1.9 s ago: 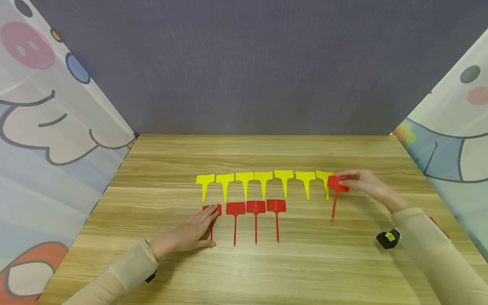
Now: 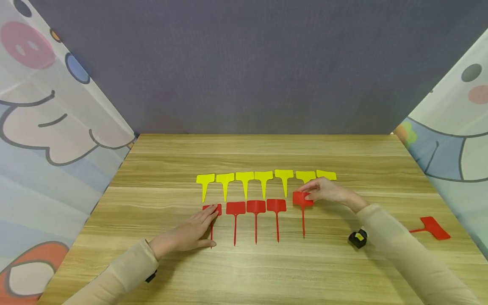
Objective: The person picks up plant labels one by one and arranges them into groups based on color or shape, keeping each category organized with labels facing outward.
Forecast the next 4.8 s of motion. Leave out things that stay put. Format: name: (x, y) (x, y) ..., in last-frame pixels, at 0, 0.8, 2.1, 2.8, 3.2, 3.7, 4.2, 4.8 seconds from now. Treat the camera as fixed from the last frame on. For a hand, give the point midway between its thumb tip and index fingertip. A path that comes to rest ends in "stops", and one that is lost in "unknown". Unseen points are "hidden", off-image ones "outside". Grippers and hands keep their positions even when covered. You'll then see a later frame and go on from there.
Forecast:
right hand: (304, 198) (301, 203) (298, 205) (300, 205) (304, 203) (321, 199) (340, 197) (361, 197)

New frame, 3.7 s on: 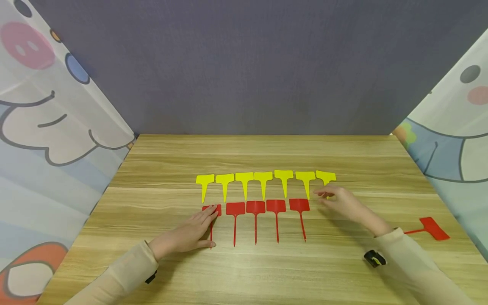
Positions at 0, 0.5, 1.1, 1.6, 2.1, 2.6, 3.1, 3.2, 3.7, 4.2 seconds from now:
right hand: (320, 199) (340, 198) (360, 198) (381, 198) (408, 202) (423, 208) (426, 217) (427, 219) (429, 225) (434, 226)

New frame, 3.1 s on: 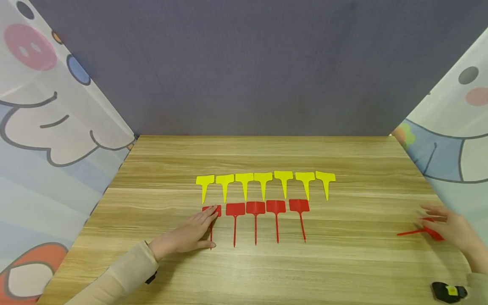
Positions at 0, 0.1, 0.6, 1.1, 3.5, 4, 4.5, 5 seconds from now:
red plant label: (431, 230) (431, 230) (431, 230) (431, 231) (427, 218) (410, 208) (385, 202) (368, 199)
right hand: (425, 217) (426, 220) (428, 225) (433, 226) (430, 205) (410, 198) (387, 195) (368, 194)

